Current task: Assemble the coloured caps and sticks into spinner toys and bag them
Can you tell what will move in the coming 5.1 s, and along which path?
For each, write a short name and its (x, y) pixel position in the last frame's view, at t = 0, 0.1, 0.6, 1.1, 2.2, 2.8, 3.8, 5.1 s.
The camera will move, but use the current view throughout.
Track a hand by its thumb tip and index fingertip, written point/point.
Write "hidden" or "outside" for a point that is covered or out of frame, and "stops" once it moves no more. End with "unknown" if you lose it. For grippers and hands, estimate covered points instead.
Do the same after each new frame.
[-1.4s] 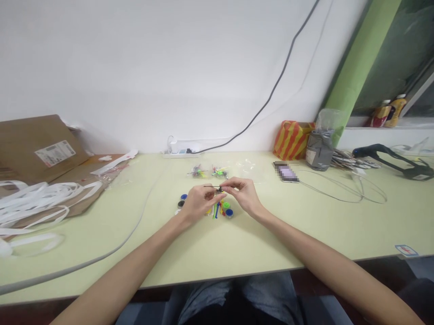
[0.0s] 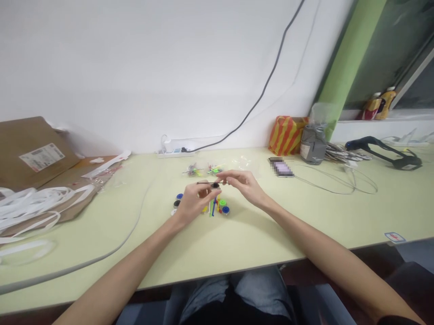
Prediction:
black cap: (215, 185) (217, 189) hidden hidden hidden hidden (249, 192) (249, 192)
black stick: (210, 183) (209, 185) (234, 189) (239, 187) hidden hidden (249, 191) (249, 191)
green cap: (222, 202) (222, 202) (222, 202) (222, 202) (225, 201) (224, 200) (207, 179) (208, 179)
left hand: (221, 192)/(212, 200) (222, 195)/(211, 201) (216, 195)/(217, 195) (223, 202)/(227, 204) (225, 198)/(223, 204) (226, 203)/(224, 202) (211, 181)/(210, 177) (214, 182)/(211, 177)
right hand: (223, 180)/(215, 179) (220, 183)/(214, 182) (244, 187)/(242, 191) (245, 187)/(239, 182) (231, 188)/(227, 192) (230, 184)/(225, 186) (214, 201)/(209, 206) (218, 201)/(212, 207)

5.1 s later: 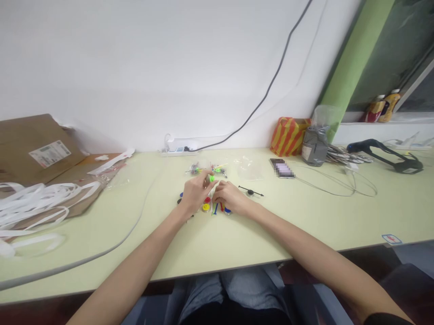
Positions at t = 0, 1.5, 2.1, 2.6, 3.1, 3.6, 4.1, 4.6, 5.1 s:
green cap: (211, 179) (210, 177) (222, 184) (221, 183) (222, 183) (223, 184) (219, 184) (219, 181) (221, 185)
left hand: (217, 181)/(213, 177) (215, 178)/(210, 175) (229, 187)/(225, 182) (229, 186)/(224, 187) (229, 187)/(223, 190) (229, 188)/(229, 188) (223, 187)/(228, 185) (223, 186)/(224, 186) (228, 189)/(226, 186)
right hand: (219, 200)/(214, 205) (217, 197)/(211, 202) (224, 179)/(225, 180) (223, 182)/(225, 181) (223, 185)/(227, 183) (224, 184)/(228, 185) (226, 179)/(226, 181) (225, 181)/(222, 178) (225, 185)/(224, 186)

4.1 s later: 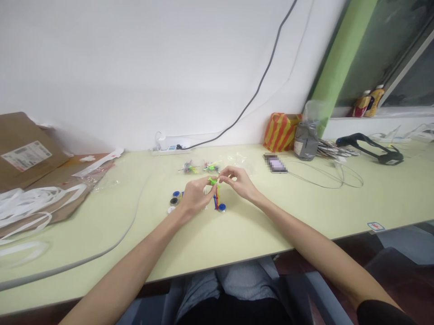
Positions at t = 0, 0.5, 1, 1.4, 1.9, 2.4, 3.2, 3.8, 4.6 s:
green cap: (212, 182) (211, 180) (214, 182) (232, 169) (242, 201) (242, 197) hidden hidden (239, 194)
green stick: (214, 180) (212, 178) (211, 181) (230, 167) (245, 200) (237, 195) hidden hidden hidden
blue cap: (222, 207) (222, 207) (222, 207) (222, 207) (222, 207) (222, 200) (204, 177) (205, 179) (210, 180)
blue stick: (215, 202) (215, 202) (215, 202) (215, 202) hidden hidden (215, 204) (211, 171) (206, 178)
left hand: (217, 185)/(221, 182) (216, 184)/(218, 184) (221, 186)/(219, 184) (220, 185)/(221, 172) (227, 213)/(222, 205) (225, 203)/(225, 201) (211, 179)/(208, 175) (214, 180)/(208, 180) (221, 183)/(221, 181)
right hand: (219, 177)/(220, 179) (218, 179)/(215, 176) (218, 183)/(217, 184) (237, 173)/(235, 172) (244, 201)/(243, 200) (245, 196)/(246, 195) (214, 196)/(214, 199) (217, 167)/(217, 172) (213, 177)/(216, 178)

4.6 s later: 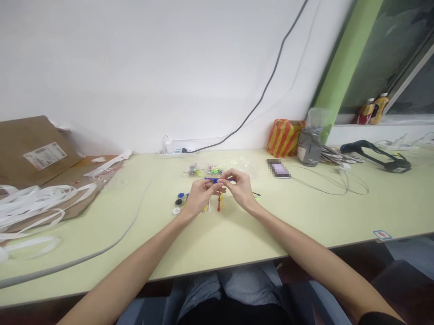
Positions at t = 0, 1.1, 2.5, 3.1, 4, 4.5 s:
blue cap: (215, 181) (216, 183) (213, 182) (236, 180) (247, 195) (247, 194)
blue stick: (212, 180) (212, 185) (211, 183) (230, 179) (243, 195) (245, 194)
left hand: (225, 185)/(225, 183) (223, 185)/(224, 180) (220, 184)/(222, 178) (215, 180)/(218, 170) (208, 179)/(215, 176) (202, 178)/(210, 177)
right hand: (218, 179)/(221, 181) (219, 182)/(221, 181) (218, 180)/(222, 179) (237, 181)/(234, 183) (250, 196)/(239, 192) (232, 185)/(226, 179)

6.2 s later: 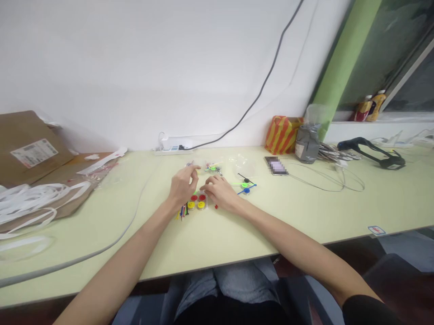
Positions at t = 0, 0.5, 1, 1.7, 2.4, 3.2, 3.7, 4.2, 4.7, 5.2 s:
white cap: hidden hidden hidden hidden hidden (199, 172) (201, 173) (202, 174) (201, 172) (213, 179)
white stick: (207, 201) (207, 201) (207, 201) (207, 201) (207, 201) (207, 201) (207, 201) (208, 200) (208, 190) (215, 173)
left hand: (195, 173)/(201, 169) (198, 174)/(202, 173) (197, 177)/(201, 180) (184, 182)/(183, 183) (208, 181)/(208, 181) (201, 174)/(198, 180) (202, 176)/(199, 182) (204, 177)/(201, 181) (202, 176)/(200, 180) (215, 181)/(215, 184)
right hand: (205, 191)/(200, 191) (212, 190)/(203, 183) (211, 193)/(200, 185) (205, 190)/(202, 192) (209, 177)/(206, 178) (209, 196)/(205, 198) (210, 196)/(207, 197) (210, 195)/(207, 197) (212, 182)/(209, 187) (215, 174)/(216, 172)

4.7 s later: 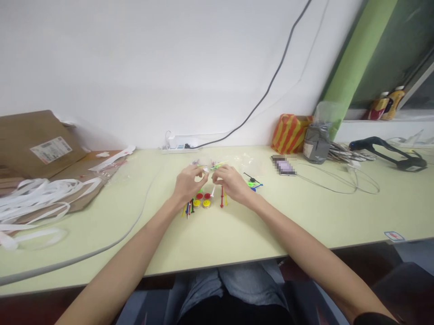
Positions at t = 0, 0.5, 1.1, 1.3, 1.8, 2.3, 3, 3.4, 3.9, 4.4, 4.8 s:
white cap: (206, 170) (219, 177) (217, 173) (216, 172) (217, 174) (217, 174) (219, 179) (222, 177) (260, 204) (255, 202) hidden
white stick: (214, 188) (221, 171) (213, 170) (212, 169) (215, 171) (216, 172) (221, 181) (223, 180) (252, 208) (249, 202) hidden
red cap: (207, 196) (207, 196) (207, 196) (207, 196) (207, 196) (207, 196) (207, 196) (207, 196) (207, 196) (208, 194) (210, 186)
left hand: (207, 174)/(205, 178) (221, 180)/(220, 182) (220, 176)/(217, 186) (219, 175)/(215, 186) (221, 177)/(217, 188) (221, 176)/(218, 186) (220, 180)/(218, 182) (224, 184)/(220, 183) (213, 178)/(214, 184) (207, 196)/(209, 200) (211, 187)/(212, 185)
right hand: (217, 181)/(214, 185) (220, 172)/(222, 170) (220, 172)/(218, 171) (221, 171)/(216, 171) (220, 175)/(217, 173) (219, 175)/(217, 175) (220, 174)/(217, 176) (222, 176)/(222, 172) (257, 205)/(257, 209) (231, 188)/(228, 193) (225, 194)/(222, 198)

